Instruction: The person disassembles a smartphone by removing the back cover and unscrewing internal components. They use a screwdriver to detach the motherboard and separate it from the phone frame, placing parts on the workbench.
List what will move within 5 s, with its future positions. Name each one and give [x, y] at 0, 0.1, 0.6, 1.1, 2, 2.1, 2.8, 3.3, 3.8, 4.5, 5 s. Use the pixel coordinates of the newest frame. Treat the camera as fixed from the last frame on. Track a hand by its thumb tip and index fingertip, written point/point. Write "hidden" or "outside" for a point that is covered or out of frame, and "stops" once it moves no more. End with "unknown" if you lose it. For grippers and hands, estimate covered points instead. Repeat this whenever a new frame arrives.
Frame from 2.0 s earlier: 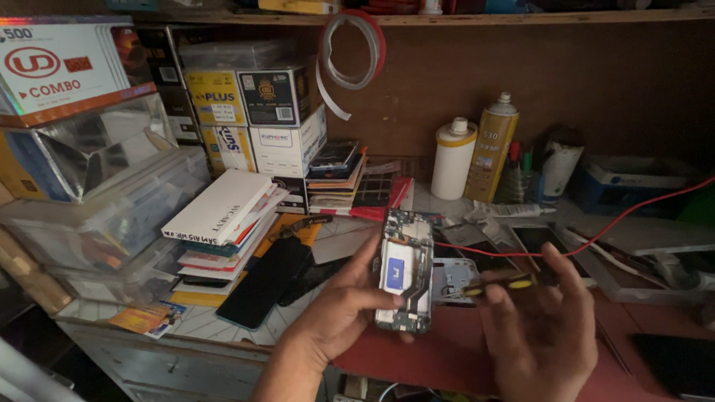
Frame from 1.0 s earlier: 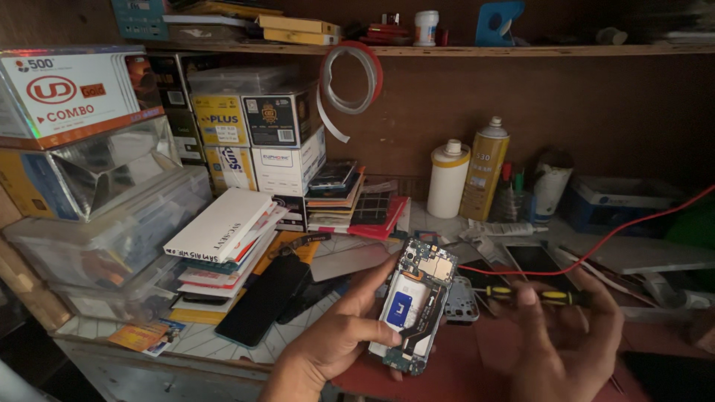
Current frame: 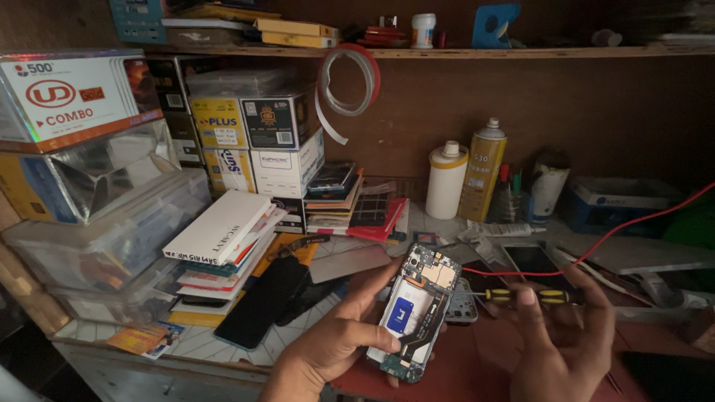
opened smartphone with exposed battery: [414, 312] [414, 313] [416, 314] [409, 308] [403, 297] [402, 298] [402, 299] [401, 300] [402, 314] [433, 359] [431, 363]
yellow and black screwdriver: [523, 296] [524, 297] [528, 300] [516, 310] [464, 310] [467, 315] [468, 323] [462, 327] [438, 330] [485, 306] [504, 293]
small green circuit board with flex cable: [398, 366] [398, 367] [397, 370] [397, 359] [399, 346] [398, 346] [399, 347] [399, 347] [394, 358] [378, 375] [380, 375]
left hand: [387, 346]/[414, 256] [387, 342]/[412, 257] [389, 345]/[413, 257] [390, 335]/[401, 256] [394, 325]/[393, 246] [394, 323]/[395, 246] [395, 323]/[391, 248] [396, 323]/[389, 251] [396, 327]/[401, 262] [430, 360]/[447, 322] [445, 375]/[436, 340]
right hand: [526, 291]/[566, 265] [529, 292]/[570, 269] [531, 293]/[574, 277] [512, 303]/[562, 272] [462, 309]/[498, 256] [465, 314]/[502, 261] [473, 324]/[511, 282] [467, 333]/[498, 288] [443, 345]/[456, 289] [490, 312]/[526, 257] [508, 301]/[544, 253]

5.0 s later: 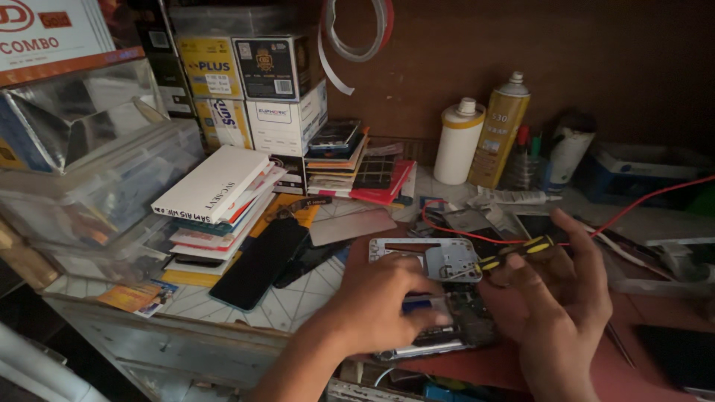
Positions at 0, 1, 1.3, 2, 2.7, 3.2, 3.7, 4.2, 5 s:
opened smartphone with exposed battery: [433, 322] [429, 335] stops
yellow and black screwdriver: [511, 256] [510, 253] [471, 269] [422, 282] [425, 281] [400, 283] [398, 280] [398, 268] [398, 241]
left hand: [445, 333]/[437, 300] [410, 293]/[406, 231] [402, 299]/[417, 228] [393, 300]/[395, 278] [394, 297]/[391, 290] [391, 293]/[381, 290] [388, 300]/[385, 291] [383, 272]/[382, 263] [389, 254]/[394, 248]
right hand: [515, 263]/[556, 216] [516, 265]/[551, 222] [479, 273]/[503, 217] [427, 294]/[431, 236] [433, 294]/[436, 234] [395, 298]/[392, 240] [382, 299]/[381, 244] [389, 279]/[384, 226] [386, 254]/[390, 206]

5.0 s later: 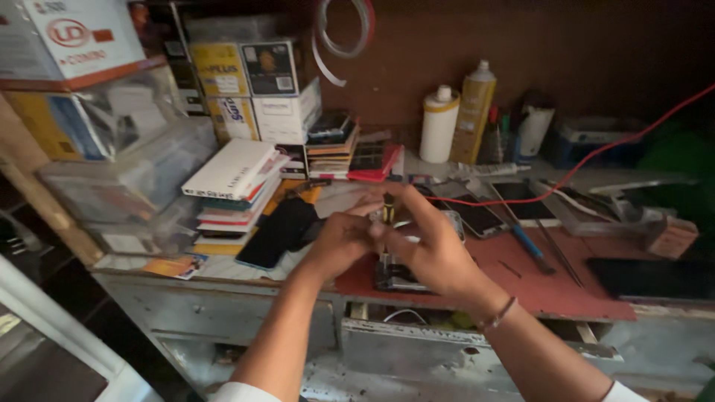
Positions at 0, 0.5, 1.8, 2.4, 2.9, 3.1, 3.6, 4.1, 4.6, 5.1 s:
yellow and black screwdriver: [387, 224] [395, 215] [430, 205] [460, 192] [456, 203] [457, 204] [459, 205] [488, 215] stops
left hand: [380, 241]/[385, 235] [390, 234]/[397, 218] [393, 250]/[395, 241] [386, 228]/[387, 222] [394, 232]/[403, 224] [397, 227]/[405, 221] [389, 221]/[397, 219] [401, 238]/[398, 233] [389, 262]/[393, 256] [376, 291]/[387, 260]
right hand: [377, 237]/[377, 192] [391, 223]/[386, 180] [426, 208]/[447, 163] [455, 195]/[482, 160] [455, 208]/[474, 169] [454, 209]/[475, 168] [454, 207]/[476, 167] [482, 215]/[501, 168] [488, 219]/[504, 179] [486, 219]/[500, 179]

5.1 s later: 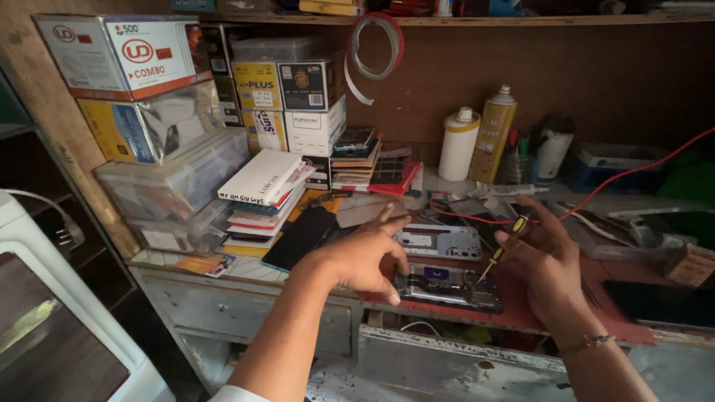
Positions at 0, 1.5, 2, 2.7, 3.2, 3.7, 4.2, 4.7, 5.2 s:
left hand: [391, 304]/[402, 275] [394, 296]/[404, 268] [396, 293]/[406, 268] [395, 292]/[403, 276] [396, 289]/[400, 276] [394, 287]/[396, 277] [396, 288]/[394, 274] [396, 288]/[400, 272] [393, 305]/[392, 264]

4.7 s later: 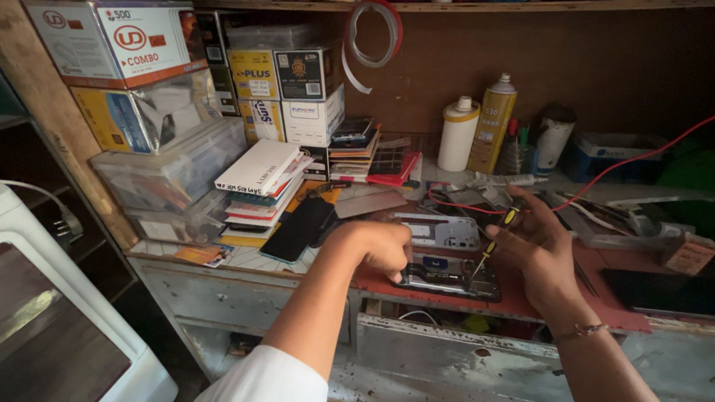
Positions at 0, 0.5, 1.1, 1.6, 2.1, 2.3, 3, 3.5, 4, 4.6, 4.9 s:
small green circuit board with flex cable: hidden [401, 270] [402, 265] [403, 263] [404, 261] [405, 260] [414, 247] [412, 241] [408, 250] [410, 247] [405, 252]
left hand: [395, 282]/[399, 265] [392, 298]/[391, 258] [393, 292]/[395, 253] [393, 285]/[396, 250] [393, 283]/[399, 250] [398, 280]/[402, 248] [411, 269]/[411, 234] [411, 260]/[410, 228] [410, 284]/[424, 243] [406, 260]/[419, 240] [407, 269]/[418, 248]

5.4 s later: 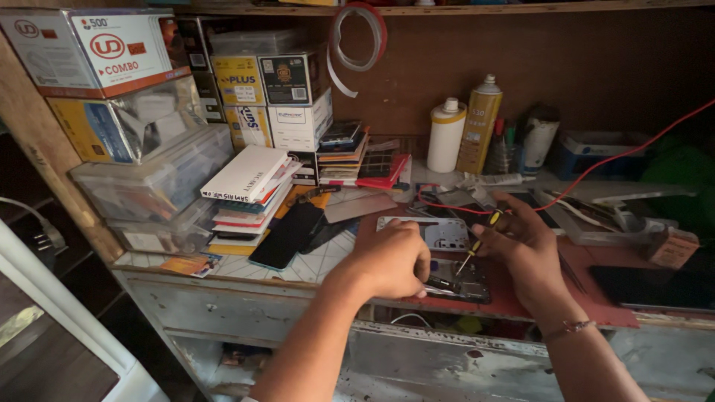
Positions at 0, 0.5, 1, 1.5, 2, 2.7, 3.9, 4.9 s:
left hand: [416, 300]/[416, 286] [413, 296]/[413, 286] [413, 290]/[421, 266] [412, 271]/[413, 256] [428, 286]/[436, 282] [432, 288]/[434, 275] [437, 297]/[436, 289] [440, 302]/[442, 289]

